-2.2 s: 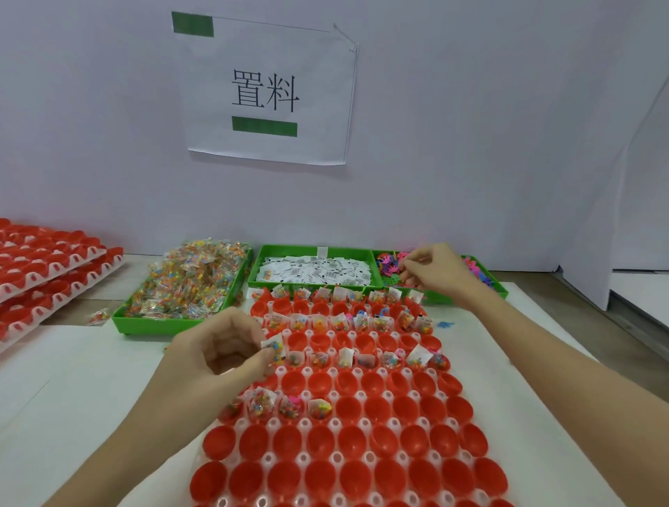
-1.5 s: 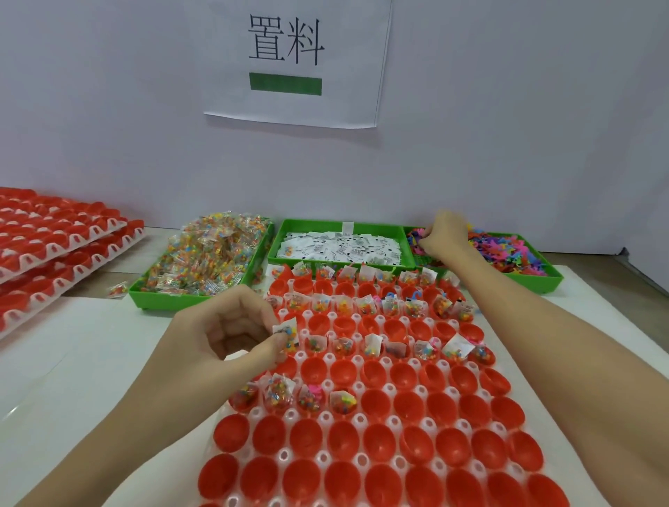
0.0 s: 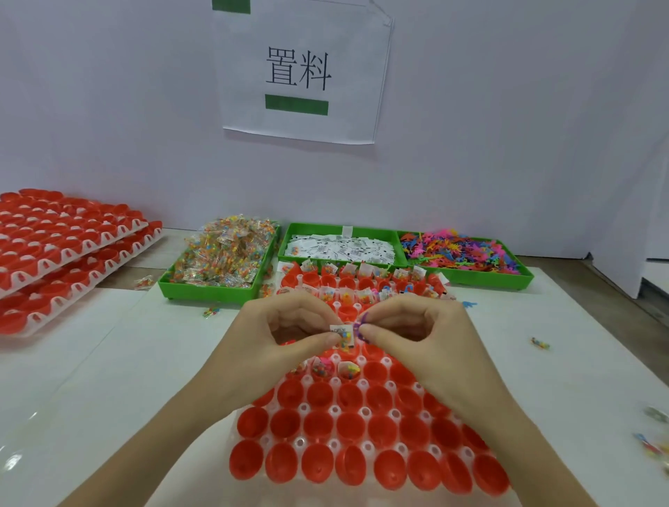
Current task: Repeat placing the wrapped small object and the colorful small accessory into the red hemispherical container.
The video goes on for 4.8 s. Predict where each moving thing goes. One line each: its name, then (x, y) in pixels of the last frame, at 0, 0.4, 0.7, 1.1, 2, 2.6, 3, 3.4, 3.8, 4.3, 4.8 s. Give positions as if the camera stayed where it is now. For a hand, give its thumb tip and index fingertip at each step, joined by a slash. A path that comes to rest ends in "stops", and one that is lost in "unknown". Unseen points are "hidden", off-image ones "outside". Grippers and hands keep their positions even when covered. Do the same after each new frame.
candy packet with paper slip: (342, 336) (352, 341) (373, 348) (375, 366) (382, 372) (376, 371) stops
small purple plastic toy: (359, 330) (359, 336) hidden hidden hidden (385, 363) stops
left hand: (338, 339)/(337, 327) (349, 342)/(345, 331) (370, 356)/(368, 344) (364, 370)/(370, 371) (377, 377)/(379, 378) (358, 340)/(369, 339) (235, 297)/(229, 287) (216, 294)/(221, 288) (216, 296)/(225, 286) (216, 297)/(219, 292) (221, 297)/(226, 286)
right hand: (360, 334)/(363, 326) (365, 335)/(354, 335) (376, 358)/(373, 342) (380, 371)/(376, 356) (382, 369)/(382, 370) (399, 326)/(388, 323) (402, 322)/(390, 319) (407, 319)/(393, 318) (409, 316)/(395, 309) (420, 305)/(403, 301) (393, 278)/(380, 278)

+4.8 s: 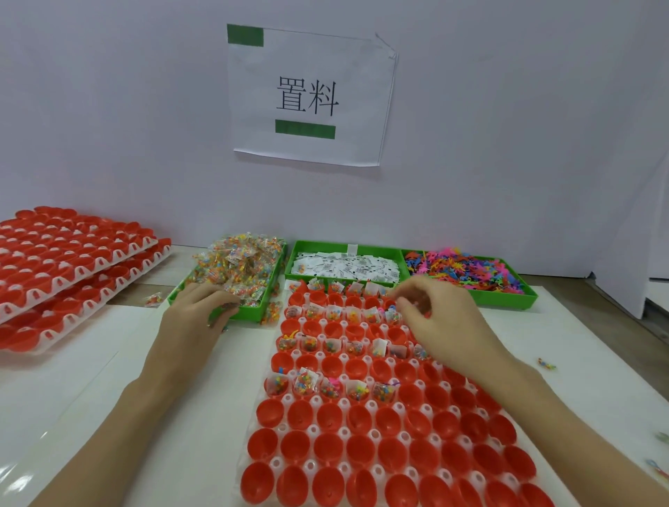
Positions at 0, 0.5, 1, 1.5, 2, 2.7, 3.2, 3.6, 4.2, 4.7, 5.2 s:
clear packet of colorful candy: (236, 304) (243, 293) (266, 299) (326, 327) (340, 353) (325, 342) (327, 336) (326, 335) (365, 369) (380, 374) (408, 372)
small white paper slip: hidden (360, 267) (364, 249) (355, 318) (346, 345) (334, 341) (335, 334) (333, 333) (374, 369) (392, 374) hidden
small pink plastic toy: hidden hidden hidden hidden hidden hidden hidden (424, 254) (371, 347) (388, 348) (418, 358)
left hand: (230, 315)/(236, 304) (232, 295)/(233, 287) (259, 305)/(261, 294) (316, 317)/(318, 314) (339, 347)/(343, 319) (323, 337)/(326, 327) (319, 333)/(323, 318) (321, 332)/(326, 323) (362, 369)/(367, 355) (379, 369)/(386, 356) (417, 369)/(413, 359)
right hand: (400, 298)/(388, 298) (362, 274)/(365, 273) (367, 246)/(368, 251) (364, 324)/(360, 314) (356, 352)/(353, 345) (442, 265)/(435, 275) (414, 273)/(413, 268) (429, 249)/(429, 250) (373, 357)/(375, 357) (392, 356)/(387, 352) (422, 371)/(418, 360)

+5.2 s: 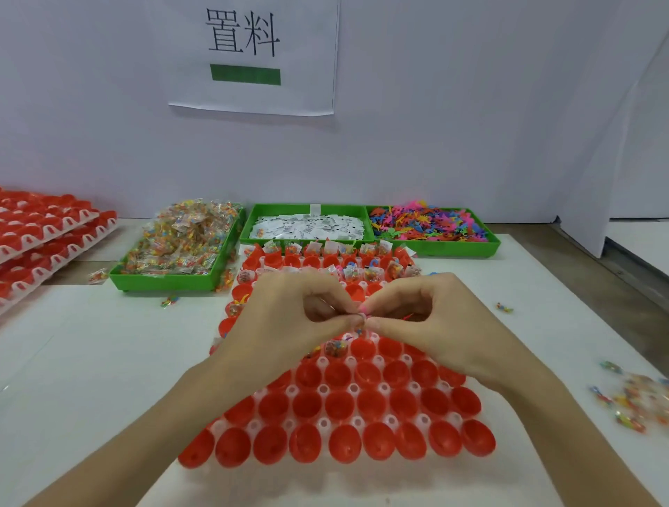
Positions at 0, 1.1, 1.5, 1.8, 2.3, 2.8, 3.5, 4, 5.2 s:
clear packet of colorful candy: (358, 326) (364, 346) stops
clear packet of colorful candy: hidden hidden hidden hidden hidden (188, 266) (190, 260) (262, 280) (283, 305)
small white paper slip: hidden hidden hidden hidden hidden hidden (322, 219) (326, 265) (285, 311)
left hand: (363, 321)/(358, 312) (362, 338)/(371, 338) (189, 266)/(197, 254) (166, 290)/(180, 281) (166, 283)/(172, 280) (158, 294)/(177, 273) (182, 262)/(182, 259) (251, 281)/(251, 280) (281, 307)/(282, 299)
right hand: (368, 323)/(363, 312) (367, 331)/(367, 320) (410, 274)/(399, 272) (406, 277)/(394, 276) (415, 273)/(402, 274) (341, 216)/(333, 222) (330, 217)/(335, 225) (333, 274)/(331, 268) (413, 225)/(408, 232)

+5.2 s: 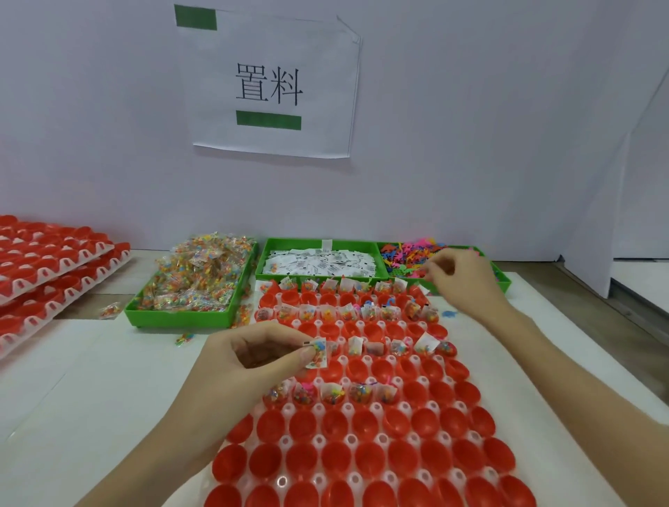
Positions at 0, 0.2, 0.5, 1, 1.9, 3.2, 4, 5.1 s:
clear packet of colorful candy: (316, 352) (311, 350) (312, 350) (314, 351) (343, 374) (422, 379) (417, 393) (415, 392)
small white paper slip: (318, 359) (313, 355) (313, 354) (315, 356) hidden (420, 384) hidden hidden
small coral-red plastic toy: hidden hidden hidden (433, 258) (377, 334) hidden hidden hidden
left hand: (315, 355)/(312, 345) (308, 353)/(306, 345) (307, 354)/(305, 343) (309, 355)/(306, 345) (333, 379)/(333, 365) (419, 374)/(418, 367) (416, 390)/(422, 388) (194, 316)/(202, 308)
right hand: (429, 265)/(423, 272) (438, 260)/(438, 263) (416, 263)/(428, 267) (434, 257)/(434, 260) (389, 336)/(393, 344) (431, 363)/(434, 374) (424, 386)/(416, 387) (449, 323)/(442, 331)

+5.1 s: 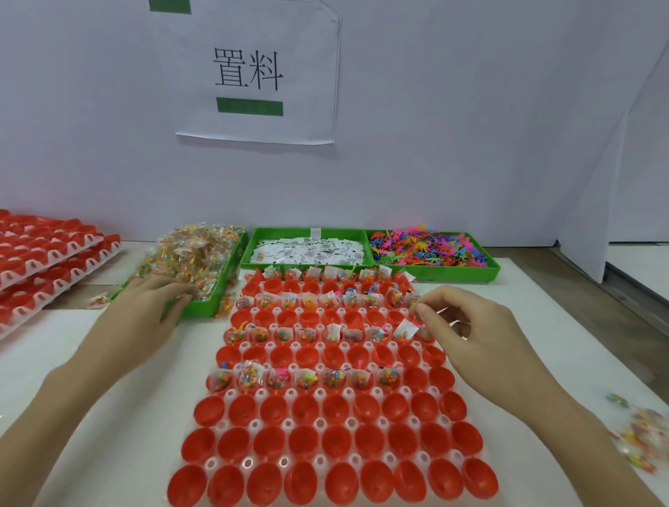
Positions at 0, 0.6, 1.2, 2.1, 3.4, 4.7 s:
clear packet of colorful candy: hidden (168, 285) (185, 290) (175, 275) (306, 340) (299, 338)
small white paper slip: hidden hidden hidden (361, 244) (327, 336) (302, 337)
left hand: (177, 304)/(184, 296) (160, 298)/(169, 289) (168, 296)/(174, 288) (161, 292)/(168, 275) (300, 351)/(302, 330) (293, 347)/(291, 338)
right hand: (421, 308)/(414, 316) (420, 315)/(407, 320) (362, 244)/(353, 246) (359, 246)/(366, 245) (322, 343)/(332, 370) (375, 313)/(351, 302)

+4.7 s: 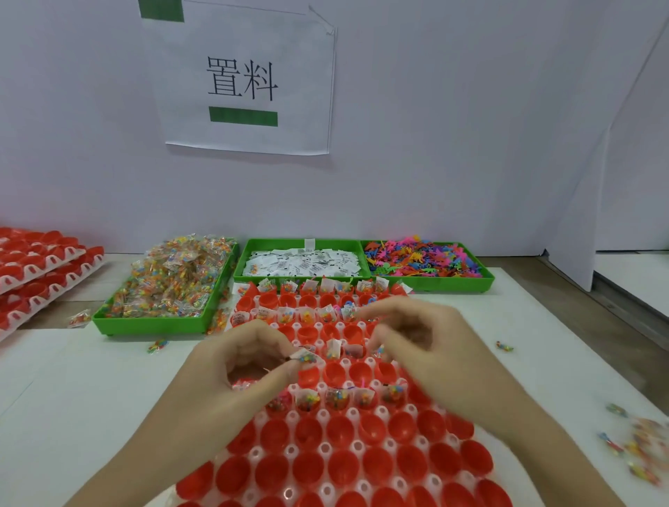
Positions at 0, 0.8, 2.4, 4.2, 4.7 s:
clear packet of colorful candy: (303, 359) (281, 342) (303, 360) (424, 395) (421, 396)
small white paper slip: (306, 356) (282, 338) (305, 366) (425, 397) hidden
left hand: (297, 368)/(295, 359) (273, 349)/(270, 340) (294, 363)/(291, 354) unknown
right hand: (380, 329)/(356, 319) (371, 267)/(370, 264) (398, 300)/(387, 305) (428, 385)/(418, 391) (422, 389)/(416, 389)

